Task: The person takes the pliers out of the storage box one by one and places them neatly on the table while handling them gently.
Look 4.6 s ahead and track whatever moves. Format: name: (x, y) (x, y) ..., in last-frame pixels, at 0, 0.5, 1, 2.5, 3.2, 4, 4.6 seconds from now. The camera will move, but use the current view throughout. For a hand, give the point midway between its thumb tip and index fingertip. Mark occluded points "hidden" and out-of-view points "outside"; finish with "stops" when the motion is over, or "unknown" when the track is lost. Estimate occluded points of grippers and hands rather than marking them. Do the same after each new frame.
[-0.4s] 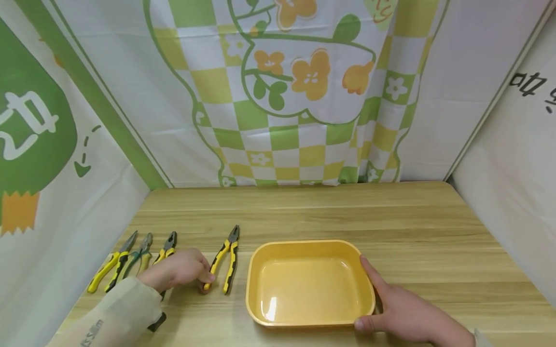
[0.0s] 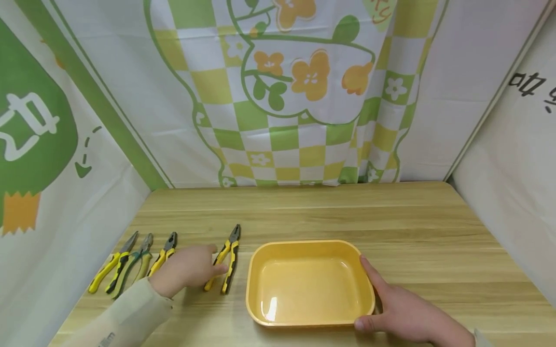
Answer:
yellow and black combination pliers: (229, 251) (231, 250) (231, 250) (194, 258) stops
left hand: (217, 263) (229, 274) (224, 279) (191, 285) stops

